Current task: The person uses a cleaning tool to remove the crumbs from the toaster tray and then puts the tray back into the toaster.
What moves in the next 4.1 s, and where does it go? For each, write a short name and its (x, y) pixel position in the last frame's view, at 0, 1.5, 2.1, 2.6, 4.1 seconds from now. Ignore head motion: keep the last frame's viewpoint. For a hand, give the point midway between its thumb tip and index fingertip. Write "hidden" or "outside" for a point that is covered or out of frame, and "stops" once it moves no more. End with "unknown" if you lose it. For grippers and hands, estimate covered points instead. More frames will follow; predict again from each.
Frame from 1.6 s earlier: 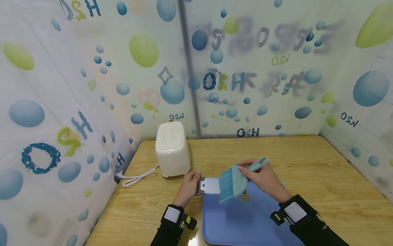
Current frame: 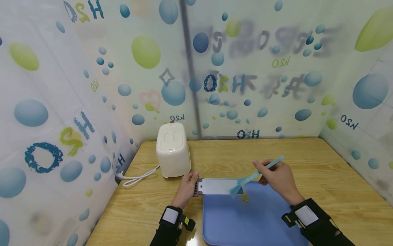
light blue hand brush: (252, 178) (242, 163) (220, 174) (220, 176) (238, 178)
metal toaster crumb tray: (218, 187) (218, 187) (203, 187) (202, 187) (212, 187)
right hand: (261, 167) (248, 154) (224, 164) (225, 167) (243, 167)

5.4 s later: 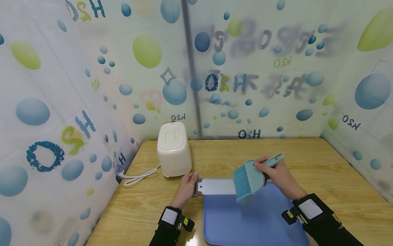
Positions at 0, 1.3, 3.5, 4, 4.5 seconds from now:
light blue hand brush: (254, 177) (272, 156) (298, 172) stops
right hand: (259, 164) (279, 154) (311, 180) (310, 186) (308, 182)

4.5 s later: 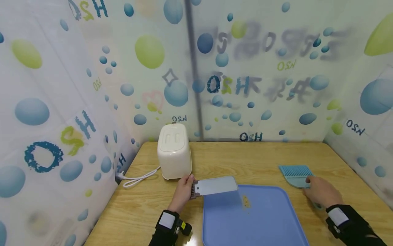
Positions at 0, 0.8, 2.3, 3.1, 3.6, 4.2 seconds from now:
metal toaster crumb tray: (215, 186) (219, 177) (220, 164) (206, 171) (200, 183) (191, 199)
left hand: (199, 178) (204, 172) (217, 175) (196, 170) (164, 143) (167, 141)
right hand: (311, 187) (255, 179) (231, 177) (219, 183) (213, 195) (206, 210)

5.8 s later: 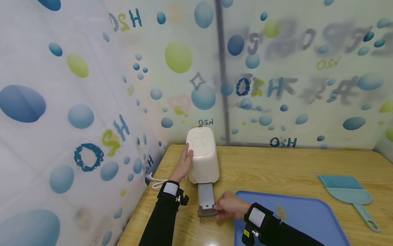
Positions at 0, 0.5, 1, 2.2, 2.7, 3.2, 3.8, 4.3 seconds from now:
metal toaster crumb tray: (206, 197) (206, 194) (205, 192) (205, 186) (205, 185) (205, 184) (204, 186) hidden
left hand: (194, 146) (193, 147) (201, 181) (203, 193) (202, 190) (199, 177) (200, 175) unknown
right hand: (221, 207) (219, 199) (217, 198) (217, 189) (217, 186) (222, 175) (219, 173) unknown

